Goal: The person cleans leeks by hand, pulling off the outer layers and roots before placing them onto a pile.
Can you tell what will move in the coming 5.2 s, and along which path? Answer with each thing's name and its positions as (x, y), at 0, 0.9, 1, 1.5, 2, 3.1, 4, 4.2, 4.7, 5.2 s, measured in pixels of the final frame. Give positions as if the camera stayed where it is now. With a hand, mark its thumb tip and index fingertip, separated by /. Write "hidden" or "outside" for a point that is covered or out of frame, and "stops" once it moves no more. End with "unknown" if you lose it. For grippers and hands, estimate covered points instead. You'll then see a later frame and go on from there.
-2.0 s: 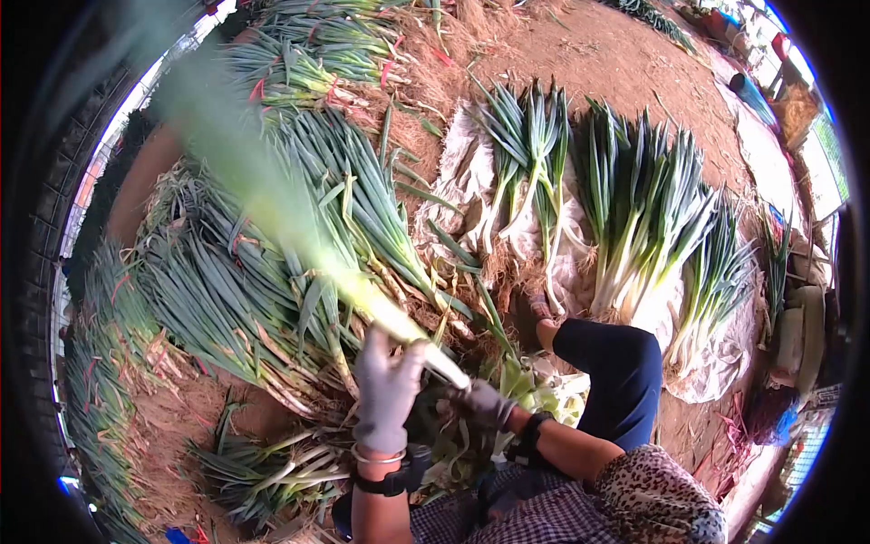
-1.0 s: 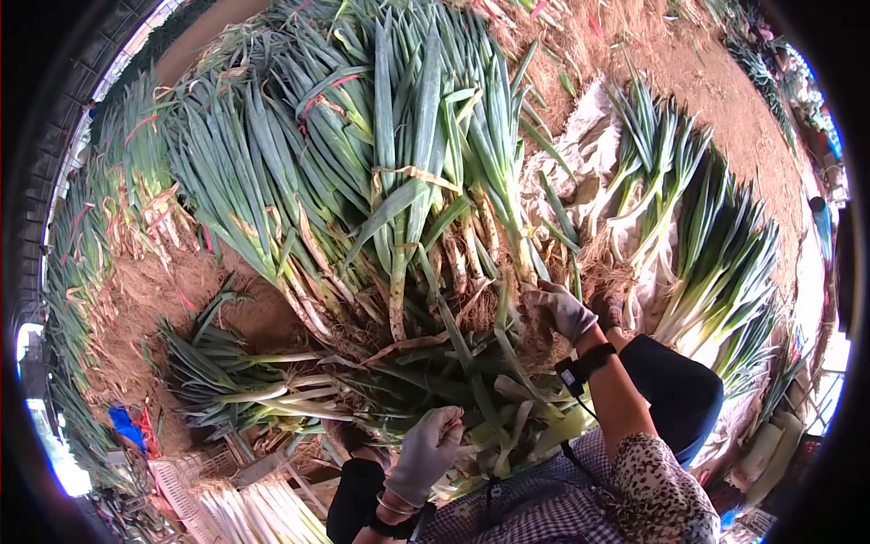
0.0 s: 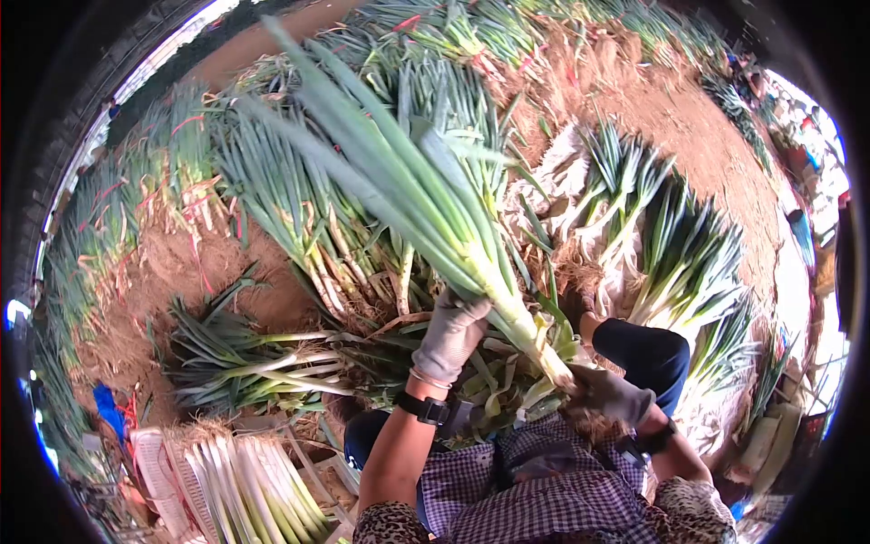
large leek with long white stalk: (455, 245) (342, 301) (341, 305) (355, 316) (348, 295) (304, 315) (282, 322) (290, 322) (289, 344) (293, 338)
left hand: (488, 302)/(483, 270) (350, 350)/(345, 327) (355, 353)/(347, 332) (380, 357)/(373, 346) (334, 355)/(350, 328) (324, 346)/(324, 328) (268, 372)/(265, 339) (286, 361)/(284, 338) (270, 361)/(269, 347) (283, 361)/(272, 342)
right hand: (561, 408)/(556, 361) (368, 375)/(356, 341) (367, 378)/(355, 341) (400, 397)/(395, 368) (401, 353)/(391, 333) (411, 328)/(403, 330) (355, 385)/(348, 342) (366, 383)/(363, 356) (485, 341)/(495, 332) (371, 388)/(371, 358)

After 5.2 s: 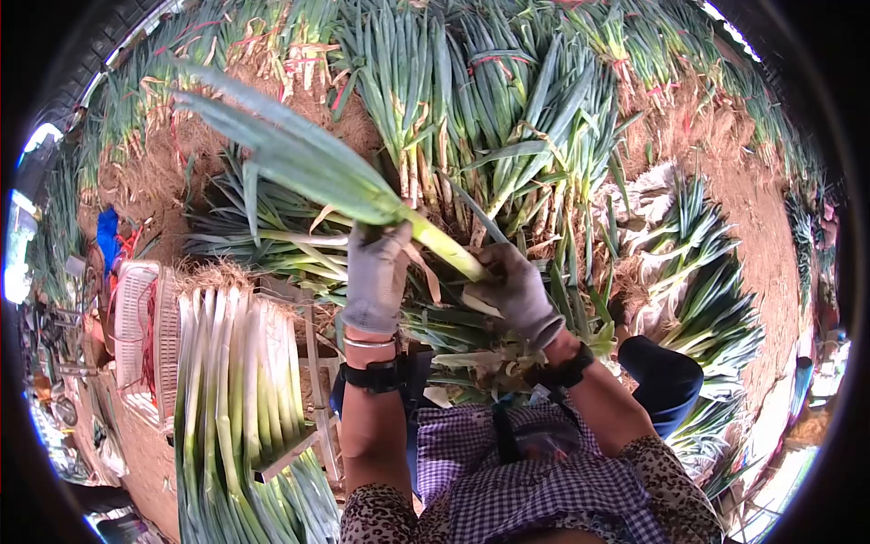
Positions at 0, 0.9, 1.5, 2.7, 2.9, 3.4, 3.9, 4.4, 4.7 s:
large leek with long white stalk: (387, 211) (397, 209) (417, 217) (396, 212) (412, 231) (428, 241) (433, 242) (447, 243) (470, 245)
left hand: (403, 219)/(394, 196) (426, 220)/(406, 207) (445, 213)/(418, 198) (429, 212)/(431, 214) (443, 220)/(445, 222) (450, 227)/(455, 230) (457, 229)/(463, 234) (466, 231)/(469, 238) (475, 231)/(470, 238)
right hand: (470, 290)/(484, 259) (498, 308)/(512, 299) (527, 354)/(536, 326) (560, 367)/(559, 348) (523, 318)/(515, 297) (534, 304)/(525, 304) (520, 317)/(519, 306) (544, 311)/(541, 298) (578, 377)/(582, 378)

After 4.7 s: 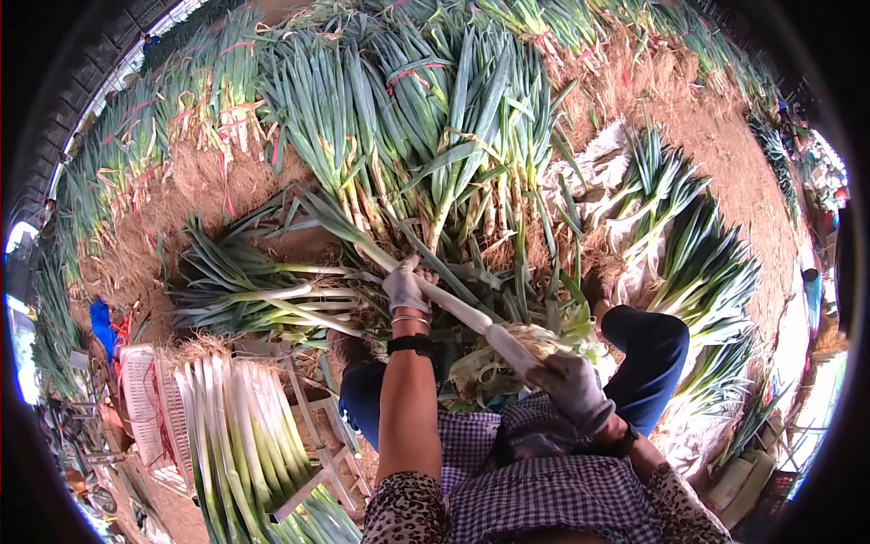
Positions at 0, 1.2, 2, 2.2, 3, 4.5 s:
large leek with long white stalk: (401, 272) (356, 235) (335, 278) (327, 291) (321, 291) (317, 271)
left hand: (412, 254)/(409, 262) (345, 229)/(357, 217) (323, 263)/(325, 261) (316, 280)/(317, 278) (299, 274)/(300, 275) (303, 275)/(319, 244)
right hand: (534, 377)/(541, 377) (491, 337)/(495, 301) (552, 333)/(551, 332) (540, 338)/(538, 338) (475, 324)/(480, 310) (522, 316)/(513, 278)

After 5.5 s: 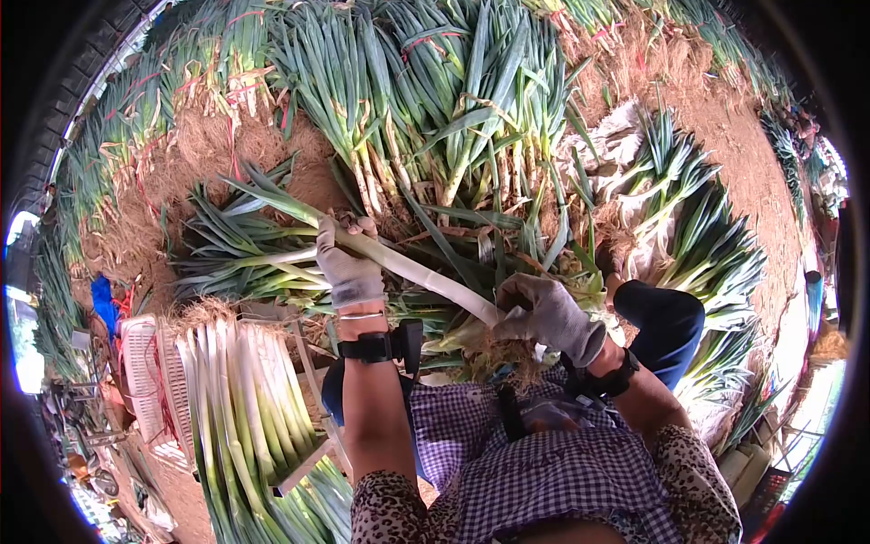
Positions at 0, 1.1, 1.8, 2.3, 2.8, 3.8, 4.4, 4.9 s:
large leek with long white stalk: (360, 245) (346, 243) (349, 242) (364, 243) (398, 237) (273, 239) (260, 280) (260, 280)
leek with broad leaves and curved stalk: (465, 156) (465, 156) (465, 156) (465, 156) (465, 156) (465, 156) (465, 156) (457, 140)
left hand: (320, 217)/(332, 210) (313, 218)/(311, 220) (316, 218)/(316, 222) (357, 221)/(363, 228) (411, 225)/(408, 231) (255, 198)/(236, 218) (370, 220)/(358, 204) (417, 248)/(415, 241)
right hand: (496, 333)/(501, 308) (490, 307)/(503, 273) (520, 293)/(530, 284) (491, 302)/(487, 278) (517, 342)/(514, 299) (510, 306)/(503, 289) (459, 228)/(458, 214) (442, 182)/(442, 184)

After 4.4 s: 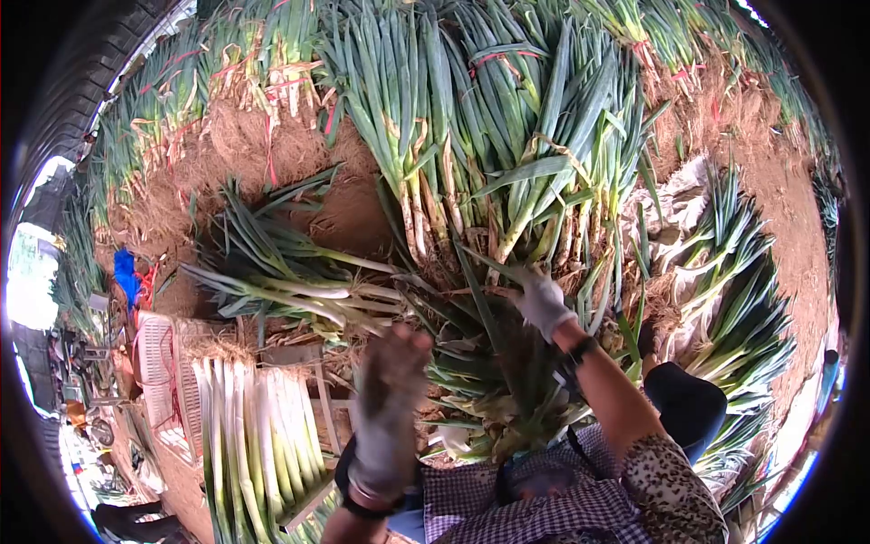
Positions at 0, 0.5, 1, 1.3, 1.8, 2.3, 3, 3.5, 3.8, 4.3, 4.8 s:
leek with broad leaves and curved stalk: (534, 201) (525, 197) (624, 262) (505, 324) (422, 306) (449, 339) (385, 303) (391, 321) (384, 298) (415, 320) (417, 313)
left hand: (415, 371)/(403, 330) (463, 361)/(462, 344) (536, 351)/(535, 334) (513, 362)/(530, 320) (434, 356)/(416, 316) (417, 353)/(454, 308) (385, 306)/(379, 290) (386, 327)/(388, 300) (410, 328)/(416, 307) (425, 312)/(405, 286) (405, 306)/(400, 283)
right hand: (510, 306)/(512, 287) (500, 241)/(498, 239) (597, 347)/(593, 341) (565, 443)/(559, 408) (553, 392)/(560, 375) (503, 418)/(514, 382) (501, 405)/(505, 373) (473, 380)/(485, 333) (475, 378)/(479, 348) (465, 396)/(474, 380) (492, 404)/(498, 393)

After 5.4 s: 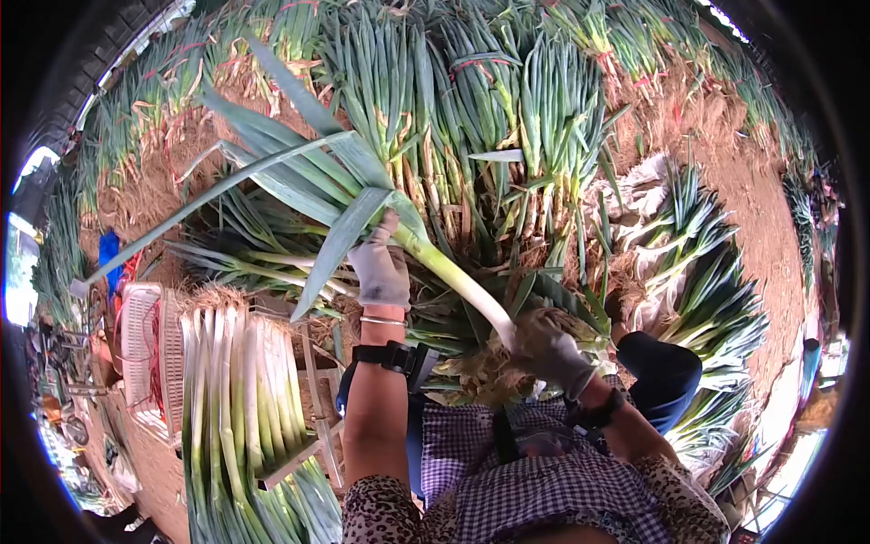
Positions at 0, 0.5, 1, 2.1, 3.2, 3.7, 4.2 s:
leek with broad leaves and curved stalk: (397, 224) (417, 229) (429, 224) (437, 212) (390, 217) (399, 216) (408, 226)
left hand: (398, 214)/(377, 208) (444, 228)/(447, 231) (447, 216)/(448, 218) (431, 204)/(437, 199) (400, 216)/(390, 202) (413, 219)/(408, 198) (420, 241)/(425, 214)
right hand: (511, 357)/(521, 329) (493, 311)/(501, 318) (547, 348)/(550, 304) (530, 354)/(534, 327) (571, 347)/(574, 330) (445, 258)/(455, 234) (451, 252)/(447, 240)

